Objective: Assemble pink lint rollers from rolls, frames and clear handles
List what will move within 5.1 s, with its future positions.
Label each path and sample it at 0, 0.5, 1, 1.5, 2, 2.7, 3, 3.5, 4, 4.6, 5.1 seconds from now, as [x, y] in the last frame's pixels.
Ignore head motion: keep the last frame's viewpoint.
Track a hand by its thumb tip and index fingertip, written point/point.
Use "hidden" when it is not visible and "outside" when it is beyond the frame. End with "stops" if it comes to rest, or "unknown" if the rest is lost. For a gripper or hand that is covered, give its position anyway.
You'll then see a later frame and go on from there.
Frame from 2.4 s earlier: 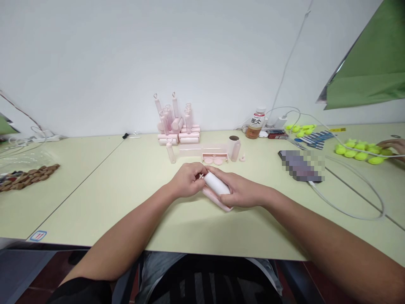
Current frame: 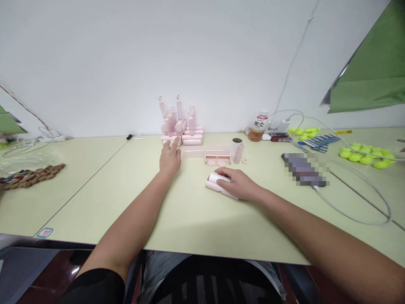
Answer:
clear pink handle: [173, 144] [187, 159] [214, 169] [216, 168] [218, 172] [219, 180] [219, 179] [218, 178] [218, 176] [221, 184] [219, 168]
pink hanging loop cap: hidden hidden hidden [208, 161] [211, 167] [209, 178] [209, 177] [206, 174] [208, 177] [210, 181] [202, 168]
left hand: [179, 150]/[178, 138] [180, 148]/[180, 143] [209, 161]/[211, 156] [207, 163]/[210, 154] [213, 167]/[210, 162] [212, 180]/[206, 187] [212, 178]/[204, 188] [213, 173]/[202, 186] [214, 167]/[207, 183] [216, 182]/[207, 189] [206, 167]/[201, 179]
right hand: [220, 181]/[214, 176] [219, 178]/[216, 165] [218, 179]/[212, 168] [223, 177]/[219, 169] [218, 179]/[214, 175] [218, 186]/[218, 185] [217, 184]/[214, 181] [217, 182]/[215, 178] [218, 181]/[217, 176] [221, 184]/[231, 196] [228, 167]/[226, 165]

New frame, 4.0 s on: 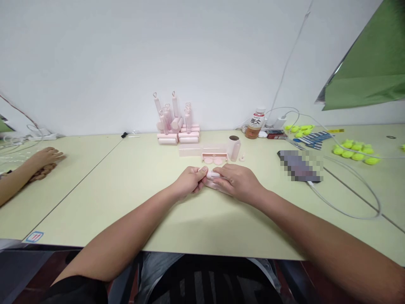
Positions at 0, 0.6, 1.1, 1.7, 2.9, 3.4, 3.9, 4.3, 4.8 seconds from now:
white lint roll: [216, 177] [216, 177] [216, 177] [216, 177] [235, 160] [235, 160] [233, 161] [231, 162] [229, 164]
pink roller frame: [216, 187] [216, 187] [216, 187] [216, 187] [227, 164] [226, 165] [224, 167] [223, 168] [222, 171]
clear pink handle: [214, 175] [217, 183] [215, 166] [213, 166] [212, 169] [212, 169] [211, 171] stops
pink hanging loop cap: [204, 176] [206, 179] [198, 166] hidden hidden hidden hidden hidden hidden
left hand: [210, 166]/[203, 182] [213, 181]/[204, 188] [202, 166]/[197, 178] [210, 176]/[211, 167] [207, 176]/[208, 168] [207, 174]/[209, 173] [208, 174]/[208, 178] [208, 175]/[208, 181] [207, 176]/[205, 183]
right hand: [215, 179]/[213, 175] [218, 183]/[227, 194] [224, 165]/[222, 163] [222, 166]/[218, 166] [228, 160]/[227, 159] [228, 162]/[225, 155] [226, 166]/[224, 156] [224, 167]/[223, 157] [221, 169]/[219, 159]

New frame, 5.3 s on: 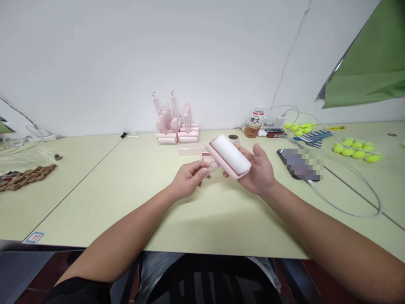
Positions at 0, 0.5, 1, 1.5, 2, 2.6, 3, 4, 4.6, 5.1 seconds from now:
white lint roll: [231, 155] [234, 145] [210, 154] [205, 164] [205, 166] [192, 150] hidden hidden hidden hidden
pink roller frame: [222, 162] [234, 156] [216, 162] [212, 170] [213, 172] [198, 154] [202, 131] [195, 121] stops
clear pink handle: [211, 169] [226, 177] [230, 188] [230, 194] [230, 196] [212, 154] [209, 112] [196, 108] [195, 105] [194, 105]
pink hanging loop cap: hidden [226, 191] [243, 203] [247, 207] [248, 209] [228, 155] [216, 89] [196, 94] stops
translucent roller cover: [190, 149] [190, 149] [188, 152] [197, 154] [204, 164] [188, 150] [202, 140] [195, 127] stops
left hand: [209, 168]/[212, 169] [217, 178]/[217, 170] [184, 158]/[183, 149] [190, 159]/[193, 154] [199, 174]/[202, 164] [198, 160]/[193, 159] [193, 155]/[197, 159] [205, 171]/[207, 173] stops
right hand: [252, 142]/[223, 146] [223, 160]/[219, 161] [212, 170]/[212, 177] [210, 177]/[209, 184] [209, 177]/[210, 186] [216, 165]/[220, 143] [209, 112]/[214, 114] [195, 107]/[198, 106] [196, 114]/[199, 112] [199, 113]/[202, 105]

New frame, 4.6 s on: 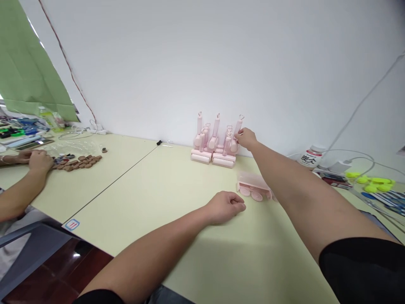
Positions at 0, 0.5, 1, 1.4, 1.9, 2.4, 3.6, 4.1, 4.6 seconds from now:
white lint roll: [280, 182] [280, 182] [278, 184] [280, 159] [242, 190] [238, 197] [247, 209] [247, 208] [232, 192]
pink round end cap: [257, 196] [257, 196] [257, 196] [257, 196] [257, 195] [254, 201] [257, 205] [254, 202] [227, 176]
left hand: [245, 207]/[244, 208] [243, 206]/[243, 208] [242, 205]/[242, 206] [242, 201]/[240, 202] [245, 197]/[237, 185] [233, 202]/[235, 189] [242, 220]/[244, 205] [244, 217]/[244, 204] [230, 190]/[221, 168]
right hand: [235, 137]/[237, 135] [239, 137]/[243, 129] [268, 169]/[273, 163] [276, 157]/[274, 147] [257, 204]/[252, 195] [255, 208]/[250, 203] [257, 209]/[263, 213] [257, 210]/[256, 204] [249, 206]/[245, 187]

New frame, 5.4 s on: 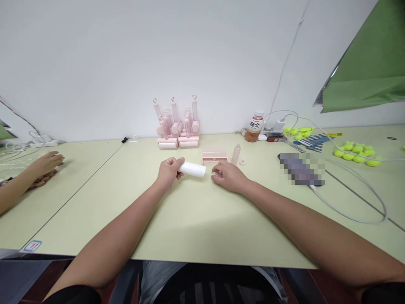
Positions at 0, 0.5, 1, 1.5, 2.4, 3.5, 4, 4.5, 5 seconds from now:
white lint roll: [193, 170] [193, 169] [199, 171] [202, 172] [206, 176] [188, 166] [191, 168] [201, 177] [202, 182]
pink roller frame: [215, 160] [215, 160] [215, 160] [215, 160] [215, 160] [208, 178] [208, 192] stops
left hand: [185, 158]/[176, 168] [186, 159]/[182, 166] [191, 161]/[187, 168] [197, 165]/[191, 171] [212, 186]/[205, 161] [193, 164]/[185, 153] [196, 166]/[190, 157] [207, 177]/[203, 164] [208, 183]/[207, 166]
right hand: [214, 176]/[212, 174] [215, 171]/[222, 176] [213, 173]/[219, 175] [215, 168]/[219, 168] [208, 182]/[204, 159] [222, 172]/[216, 169] [214, 172]/[211, 173] [213, 167]/[216, 178] [211, 170]/[213, 178]

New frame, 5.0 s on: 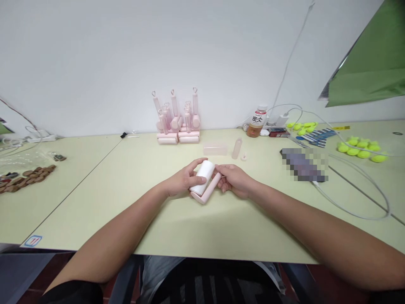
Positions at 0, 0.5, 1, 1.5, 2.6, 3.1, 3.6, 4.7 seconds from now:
white lint roll: [202, 177] [205, 182] [206, 180] [205, 180] [204, 181] [202, 174] [203, 171] [185, 163]
pink roller frame: [211, 188] [211, 191] [214, 189] [215, 186] [214, 185] [213, 177] [212, 174] [193, 164]
clear pink handle: [237, 149] [237, 149] [237, 149] [237, 149] [237, 149] [237, 149] [237, 149] [216, 159]
left hand: [209, 179]/[208, 161] [204, 191]/[214, 165] [210, 191]/[215, 170] [214, 192]/[203, 179] [211, 194]/[201, 177] [210, 184]/[200, 171] [210, 179]/[199, 170] [186, 153]/[190, 161]
right hand: [212, 166]/[214, 173] [215, 161]/[214, 175] [214, 183]/[217, 178] [210, 188]/[218, 177] [209, 189]/[216, 181] [210, 180]/[213, 173] [211, 176]/[211, 170] [222, 171]/[208, 170]

